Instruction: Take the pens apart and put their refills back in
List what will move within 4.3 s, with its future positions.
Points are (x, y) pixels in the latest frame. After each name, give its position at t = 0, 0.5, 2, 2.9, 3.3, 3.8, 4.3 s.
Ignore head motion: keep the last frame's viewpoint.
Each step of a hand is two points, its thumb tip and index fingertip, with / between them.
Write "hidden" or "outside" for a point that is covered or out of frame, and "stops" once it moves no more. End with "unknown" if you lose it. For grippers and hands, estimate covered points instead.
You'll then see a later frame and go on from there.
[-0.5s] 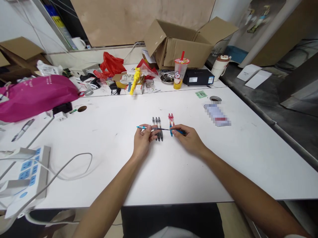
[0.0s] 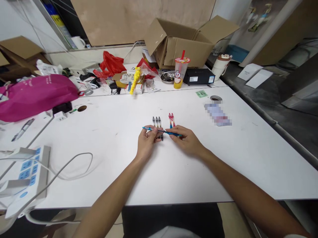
blue pen with clear barrel: (153, 130) (157, 130) (153, 136) (163, 125) stops
blue pen grip section: (173, 134) (170, 133) (156, 145) (164, 133) stops
pink-topped pen with blue grip: (170, 122) (170, 122) (170, 122) (170, 122) (171, 123) (170, 117) (155, 132)
blue pen grip section: (171, 126) (171, 126) (171, 126) (171, 126) (171, 131) (175, 124) (165, 135)
left hand: (158, 127)/(155, 129) (157, 127)/(154, 128) (153, 127)/(148, 122) (154, 128)/(155, 127) (154, 128)/(155, 129) (152, 125)/(154, 125) (155, 126)/(155, 128)
right hand: (170, 136)/(166, 130) (170, 135)/(169, 135) (165, 144)/(169, 149) (165, 136)/(170, 144) (173, 135)/(167, 128) (178, 128)/(171, 122) (168, 136)/(164, 143)

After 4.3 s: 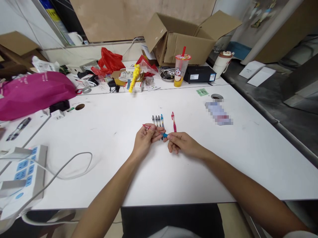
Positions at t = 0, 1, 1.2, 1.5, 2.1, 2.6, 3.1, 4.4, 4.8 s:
pink-topped pen with blue grip: (155, 132) (154, 130) (148, 128) (142, 126) (147, 128) (139, 125) (149, 128) (155, 130) (155, 130)
blue pen grip section: (165, 136) (171, 132) (172, 131) (182, 124) (180, 132) (186, 128) hidden (170, 133) (168, 133)
red ink refill: hidden hidden (158, 130) (158, 126) (162, 129) (166, 127) (163, 131) hidden hidden
left hand: (155, 125)/(155, 127) (152, 123)/(153, 128) (147, 121)/(149, 127) (140, 120)/(143, 125) (148, 122)/(149, 126) (138, 119)/(141, 123) (149, 122)/(150, 126) (155, 125)/(154, 128) (155, 125)/(153, 127)
right hand: (168, 135)/(164, 142) (170, 133)/(168, 133) (171, 133)/(169, 130) (181, 125)/(182, 124) (170, 131)/(169, 134) (174, 128)/(175, 133) (173, 129)/(171, 133) (170, 134)/(169, 135) (169, 135)/(169, 137)

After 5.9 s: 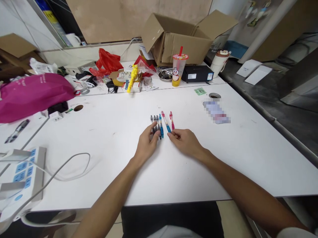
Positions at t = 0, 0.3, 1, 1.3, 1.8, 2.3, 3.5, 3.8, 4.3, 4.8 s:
pink-topped pen with blue grip: (165, 121) (156, 128) (156, 128) (167, 124) (164, 123) stops
blue pen grip section: (168, 128) (163, 136) (163, 137) (169, 130) (165, 130) (165, 134) stops
pink pen with clear barrel: (172, 121) (172, 121) (172, 121) (172, 121) (172, 121) (174, 122) (154, 130) (155, 130) (149, 129) (140, 127)
pink pen grip section: (173, 126) (173, 126) (173, 126) (173, 126) (173, 126) (175, 127) (165, 133) (169, 133) (171, 132) (179, 124)
left hand: (159, 131)/(156, 122) (153, 125)/(149, 118) (154, 127)/(148, 121) (165, 141)/(164, 126) (162, 139)/(165, 127) (163, 140)/(164, 128) (152, 123)/(155, 128) (152, 124)/(154, 128) (148, 123)/(151, 128) (138, 120)/(143, 126)
right hand: (168, 135)/(178, 142) (166, 143)/(175, 147) (166, 141)/(175, 148) (170, 133)/(176, 142) (165, 132)/(172, 138) (174, 130)/(178, 136) (168, 133)/(166, 130) (168, 133)/(167, 126) (169, 133)/(166, 132) (181, 123)/(180, 124)

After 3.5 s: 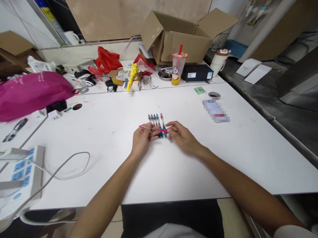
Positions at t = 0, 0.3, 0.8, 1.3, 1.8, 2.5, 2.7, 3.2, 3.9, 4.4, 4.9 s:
pink pen with clear barrel: (153, 129) (154, 129) (149, 128) (139, 126) (140, 126) (136, 125) (137, 125) (145, 127) (149, 128) (154, 128) (153, 128)
pink pen grip section: (164, 131) (168, 131) (171, 130) (179, 122) (174, 124) (183, 125) (183, 125) (177, 127) (172, 132) (168, 130) (166, 128)
left hand: (151, 122)/(154, 127) (152, 123)/(154, 127) (147, 122)/(151, 127) (137, 119)/(142, 125) (139, 119)/(144, 125) (134, 118)/(139, 123) (135, 118)/(140, 123) (144, 120)/(147, 125) (149, 123)/(150, 127) (155, 124)/(154, 127) (154, 124)/(153, 127)
right hand: (168, 132)/(166, 129) (167, 132)/(167, 125) (168, 132)/(165, 131) (180, 122)/(180, 123) (176, 125)/(171, 124) (174, 125)/(174, 128) (174, 125)/(174, 128) (172, 128)/(169, 129) (169, 134)/(166, 128) (168, 133)/(167, 132) (170, 130)/(169, 131)

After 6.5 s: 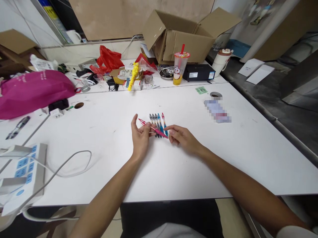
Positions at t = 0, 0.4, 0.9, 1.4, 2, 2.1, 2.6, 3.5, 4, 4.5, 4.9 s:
pink-topped pen with blue grip: (164, 123) (164, 123) (164, 123) (164, 123) (164, 123) (164, 123) (164, 113) (156, 129) (154, 127) (149, 126) (141, 123)
blue pen grip section: (166, 131) (166, 131) (166, 131) (166, 131) (166, 131) (167, 131) (172, 119) (172, 134) (167, 129) (172, 128) (180, 121)
pink pen with clear barrel: (152, 128) (150, 128) (153, 129) (170, 121) stops
pink pen grip section: (161, 134) (157, 136) (159, 138) (173, 126) stops
left hand: (150, 123)/(141, 115) (147, 121)/(139, 116) (154, 124)/(141, 112) (151, 123)/(153, 120) (153, 125)/(156, 124) (153, 125)/(156, 124) (152, 123)/(154, 122) (158, 125)/(156, 127) (156, 124)/(154, 125) (150, 121)/(150, 125) (143, 120)/(143, 123)
right hand: (169, 131)/(165, 134) (169, 133)/(167, 138) (162, 145)/(167, 150) (174, 131)/(179, 140) (168, 135)/(163, 130) (168, 134)/(163, 130) (176, 126)/(172, 123) (166, 135)/(165, 136) (169, 131)/(169, 124) (170, 130)/(168, 127) (180, 123)/(181, 121)

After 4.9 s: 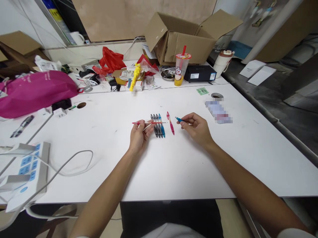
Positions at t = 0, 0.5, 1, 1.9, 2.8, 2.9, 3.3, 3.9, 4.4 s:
pink-topped pen with blue grip: (143, 123) (149, 125) (143, 122) (143, 123) (151, 126) (151, 126) (148, 125) (155, 127) (151, 126)
blue pen grip section: (181, 120) (181, 128) (186, 124) (186, 125) (182, 130) (181, 129) (179, 130) (174, 130) (173, 129)
red ink refill: (157, 123) (164, 126) (167, 122) (167, 123) (164, 128) stops
left hand: (144, 120)/(144, 123) (152, 121)/(151, 124) (145, 119)/(143, 122) (146, 119)/(144, 121) (155, 122)/(153, 125) (156, 122)/(153, 125) (154, 122)/(152, 125) (160, 125)/(158, 126) (156, 123)/(153, 125)
right hand: (181, 123)/(182, 121) (173, 127)/(172, 131) (177, 124)/(176, 128) (177, 125)/(176, 129) (172, 129)/(171, 131) (172, 128)/(171, 129) (172, 130)/(170, 129) stops

